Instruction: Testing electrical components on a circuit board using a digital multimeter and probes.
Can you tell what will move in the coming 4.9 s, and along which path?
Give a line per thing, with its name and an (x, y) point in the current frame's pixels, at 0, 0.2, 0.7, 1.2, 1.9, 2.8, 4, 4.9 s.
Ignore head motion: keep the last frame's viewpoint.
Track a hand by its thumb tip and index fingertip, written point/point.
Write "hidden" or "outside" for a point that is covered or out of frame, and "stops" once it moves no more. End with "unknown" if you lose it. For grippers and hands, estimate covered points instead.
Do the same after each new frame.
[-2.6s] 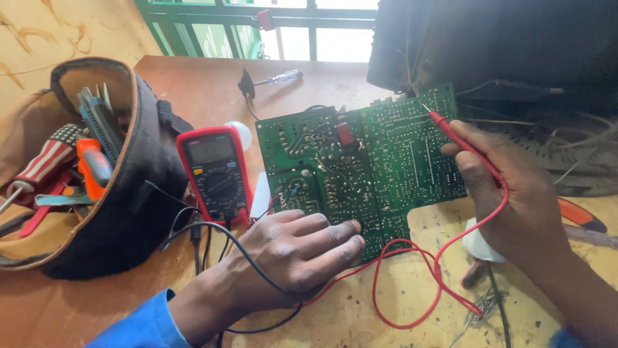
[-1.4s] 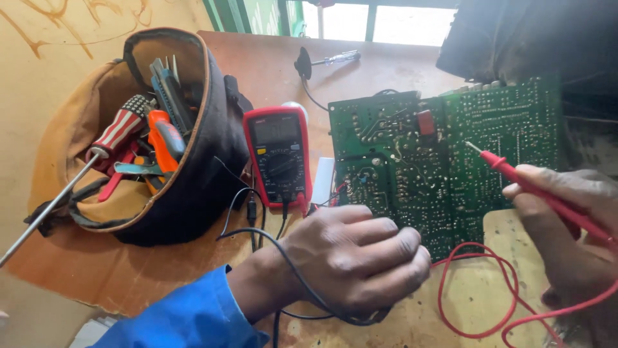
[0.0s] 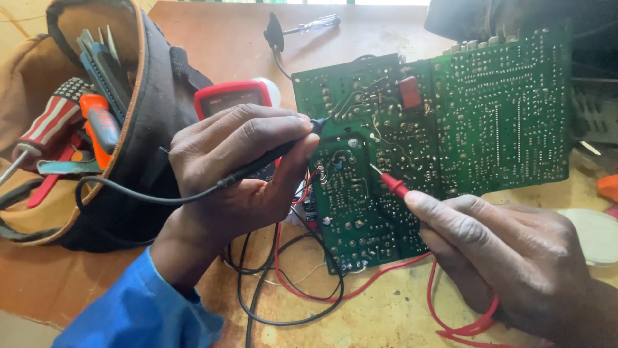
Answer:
red multimeter probe: (417, 207) (446, 180) (447, 175) (446, 176) (437, 191) (435, 193) (396, 186) (395, 191)
black multimeter probe: (276, 154) (276, 154) (275, 156) (273, 157) (273, 158) (275, 161) (245, 77) (242, 48)
red digital multimeter: (238, 124) (238, 124) (238, 124) (238, 124) (238, 124) (238, 124) (256, 142) (264, 114)
left hand: (310, 131)/(308, 134) (313, 131)/(308, 134) (316, 134)/(311, 137) (313, 136)/(309, 139) (312, 136)/(308, 139) (316, 140)/(309, 140) (247, 81)/(260, 70) (252, 46)/(269, 52)
right hand: (428, 228)/(418, 190) (452, 200)/(442, 167) (453, 192)/(443, 162) (450, 198)/(440, 162) (442, 210)/(429, 178) (439, 215)/(426, 181) (410, 220)/(375, 193) (411, 223)/(376, 203)

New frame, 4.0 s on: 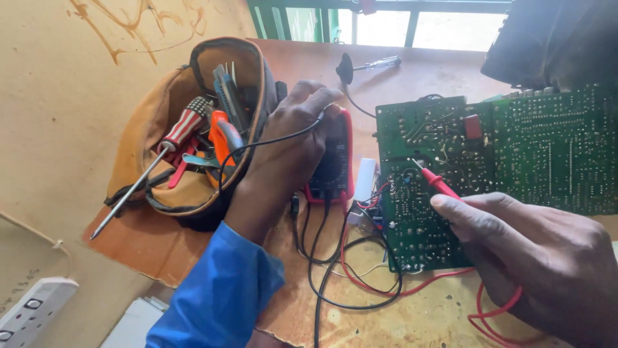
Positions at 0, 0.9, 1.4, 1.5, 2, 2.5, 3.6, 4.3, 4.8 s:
red multimeter probe: (455, 199) (453, 203) (454, 199) (463, 194) (532, 211) (517, 212) (506, 222) (461, 187) (461, 186)
black multimeter probe: (331, 106) (328, 84) (333, 74) (328, 81) (404, 185) (404, 173) (402, 171) (376, 156) (381, 155)
red digital multimeter: (331, 157) (337, 135) (343, 123) (342, 122) (336, 121) stops
left hand: (334, 110)/(342, 101) (336, 83)/(348, 88) (338, 76)/(345, 54) (331, 84)/(339, 57) (416, 197)/(432, 185) (398, 189)/(421, 178) (395, 184)/(414, 176) (385, 168)/(393, 158) (384, 169)/(395, 159)
right hand: (464, 228)/(437, 202) (465, 231)/(437, 211) (465, 231)/(440, 207) (478, 223)/(451, 195) (521, 229)/(516, 197) (512, 225)/(505, 192) (497, 235)/(490, 203) (459, 196)/(447, 166) (458, 201)/(447, 169)

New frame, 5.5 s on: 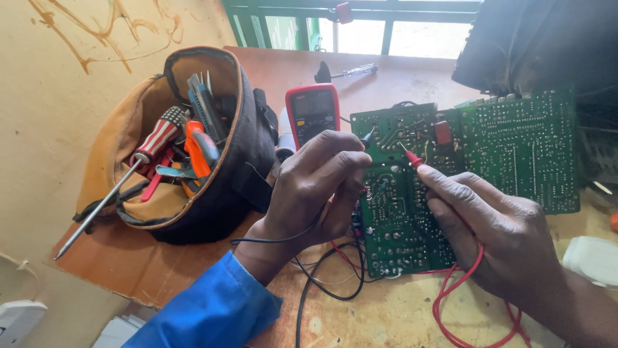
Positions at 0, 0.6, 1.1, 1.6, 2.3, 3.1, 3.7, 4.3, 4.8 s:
left hand: (359, 167)/(367, 163) (358, 169)/(368, 164) (355, 175)/(364, 174) (347, 180)/(361, 172) stops

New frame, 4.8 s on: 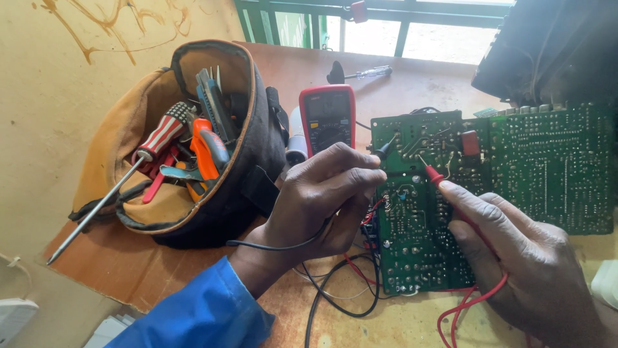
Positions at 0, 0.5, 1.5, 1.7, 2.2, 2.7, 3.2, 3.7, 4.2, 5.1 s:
black multimeter probe: (369, 168) (367, 171) (365, 170) (366, 170) (363, 170) (366, 170) (366, 169) (368, 169) (367, 169) (363, 186)
left hand: (366, 187)/(382, 181) (369, 187)/(383, 181) (372, 187)/(382, 182) (371, 188)/(382, 182) (368, 187)/(381, 181) (371, 188)/(382, 182) (368, 184)/(384, 180) (370, 187)/(387, 180) (369, 187)/(385, 180) (380, 185)/(390, 183)
right hand: (459, 230)/(445, 185) (453, 227)/(438, 186) (452, 220)/(433, 182) (451, 222)/(432, 181) (457, 219)/(441, 177) (450, 218)/(431, 178) (443, 216)/(432, 183) (441, 219)/(433, 185) (443, 220)/(432, 185) (448, 213)/(431, 181)

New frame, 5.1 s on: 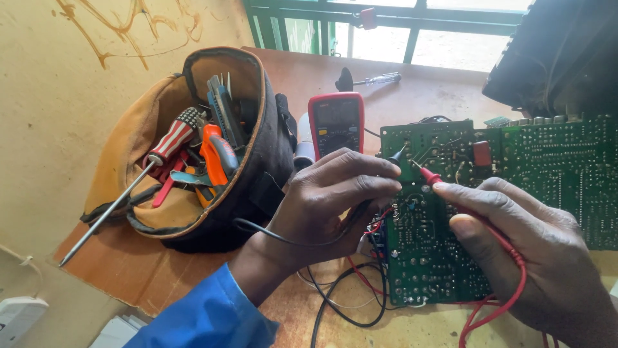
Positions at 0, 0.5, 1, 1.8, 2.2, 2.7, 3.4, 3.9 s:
red multimeter probe: (462, 204) (465, 201) (466, 201) (466, 201) (463, 195) (461, 195) (459, 192) (482, 179)
right hand: (456, 224)/(439, 190) (466, 216)/(441, 189) (466, 215)/(442, 189) (467, 217)/(442, 188) (462, 211)/(441, 172) (461, 213)/(439, 176) (459, 207)/(437, 171) (486, 185)/(458, 157)

